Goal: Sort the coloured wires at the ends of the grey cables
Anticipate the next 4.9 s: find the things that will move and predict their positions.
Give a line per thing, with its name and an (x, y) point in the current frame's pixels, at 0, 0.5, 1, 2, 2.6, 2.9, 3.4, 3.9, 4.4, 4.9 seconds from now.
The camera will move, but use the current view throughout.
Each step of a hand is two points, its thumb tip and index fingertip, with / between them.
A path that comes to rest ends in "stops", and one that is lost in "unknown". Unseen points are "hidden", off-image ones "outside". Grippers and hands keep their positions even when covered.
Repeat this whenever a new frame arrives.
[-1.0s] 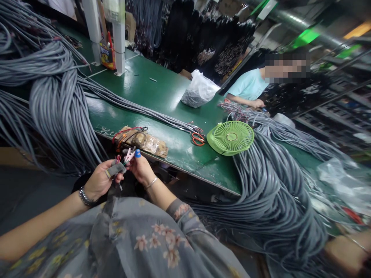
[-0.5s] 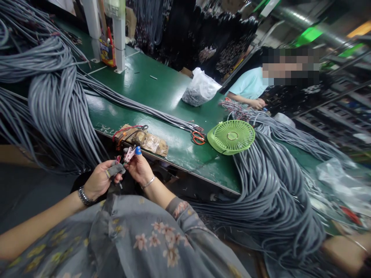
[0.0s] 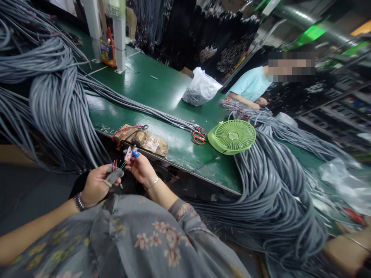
grey cable with fanned coloured wires: (116, 173) (117, 170) (117, 170) (113, 168) (116, 169) (117, 169) (118, 170) (109, 169) (112, 174) (116, 160)
left hand: (124, 174)/(120, 177) (121, 171)/(120, 174) (121, 170)/(120, 176) (116, 166)/(115, 168) (119, 165)/(118, 169) (119, 166)/(117, 168) (120, 168)/(119, 171) (117, 167)/(114, 172) (120, 170)/(119, 175) (121, 147)/(122, 144)
right hand: (132, 145)/(127, 154) (130, 144)/(127, 154) (134, 142)/(125, 153) (133, 144)/(126, 152) (136, 143)/(126, 153) (134, 141)/(126, 151) (137, 142)/(126, 150) (140, 148)/(131, 157) (131, 157)/(132, 163) (166, 137)/(170, 143)

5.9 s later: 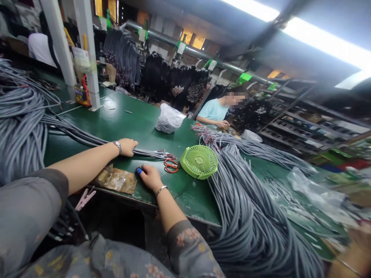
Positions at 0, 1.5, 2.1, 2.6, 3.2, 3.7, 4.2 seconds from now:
bunch of grey cables with coloured wire ends: (130, 150) hidden outside outside (2, 247) (31, 236) (27, 242)
left hand: (130, 154)/(135, 149) outside (49, 237)/(51, 231) (22, 255)/(45, 236) (52, 227)/(36, 246) unknown
right hand: (137, 170)/(139, 175) (141, 170)/(143, 173) (92, 211)/(91, 202) (43, 248)/(44, 246) (47, 245)/(60, 240) (49, 249)/(61, 240) (56, 244)/(69, 233)

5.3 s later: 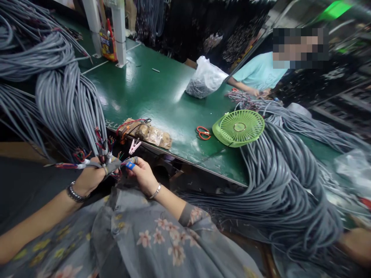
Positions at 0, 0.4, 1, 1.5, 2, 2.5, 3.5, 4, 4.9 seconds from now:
bunch of grey cables with coloured wire ends: (104, 163) (106, 164) (107, 164) (107, 163) (106, 162) (107, 155) (109, 158) (111, 158) hidden
left hand: (124, 164)/(116, 170) (123, 167)/(114, 175) (123, 167)/(116, 174) (124, 165)/(116, 172) (122, 163)/(114, 171) (131, 161)/(122, 168) stops
right hand: (122, 163)/(126, 164) (131, 161)/(126, 161) (120, 161)/(124, 162) (120, 159)/(125, 162) (135, 151)/(132, 160) (138, 134)/(128, 144) (136, 137)/(129, 145) stops

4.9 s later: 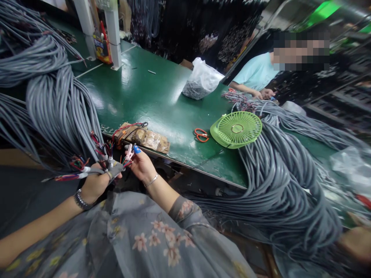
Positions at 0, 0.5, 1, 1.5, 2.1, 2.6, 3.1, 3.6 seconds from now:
bunch of grey cables with coloured wire ends: hidden hidden hidden (107, 176) (105, 173) (105, 172) (104, 172) (106, 166)
right hand: (132, 143)/(128, 150) (132, 140)/(127, 150) (137, 141)/(125, 152) (121, 169)/(124, 168) (118, 169)/(121, 168) (120, 168)/(123, 168) (123, 164)/(126, 168) (135, 140)/(127, 151)

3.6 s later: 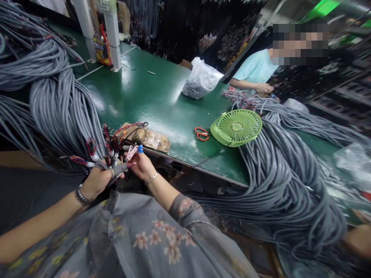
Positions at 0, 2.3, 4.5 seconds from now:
right hand: (136, 140)/(127, 151) (130, 157)/(125, 163) (121, 167)/(121, 166)

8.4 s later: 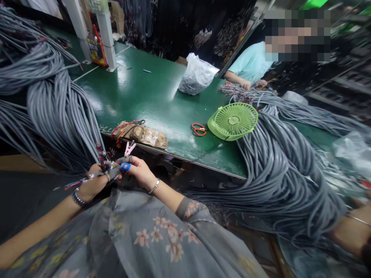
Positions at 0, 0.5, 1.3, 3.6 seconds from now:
bunch of grey cables with coloured wire ends: (106, 171) (107, 170) (107, 162) hidden
left hand: (121, 171)/(120, 178) (122, 172)/(120, 178) (129, 163)/(122, 172) unknown
right hand: (117, 166)/(117, 164) (117, 164)/(122, 165) (131, 138)/(124, 148) (136, 137)/(125, 147)

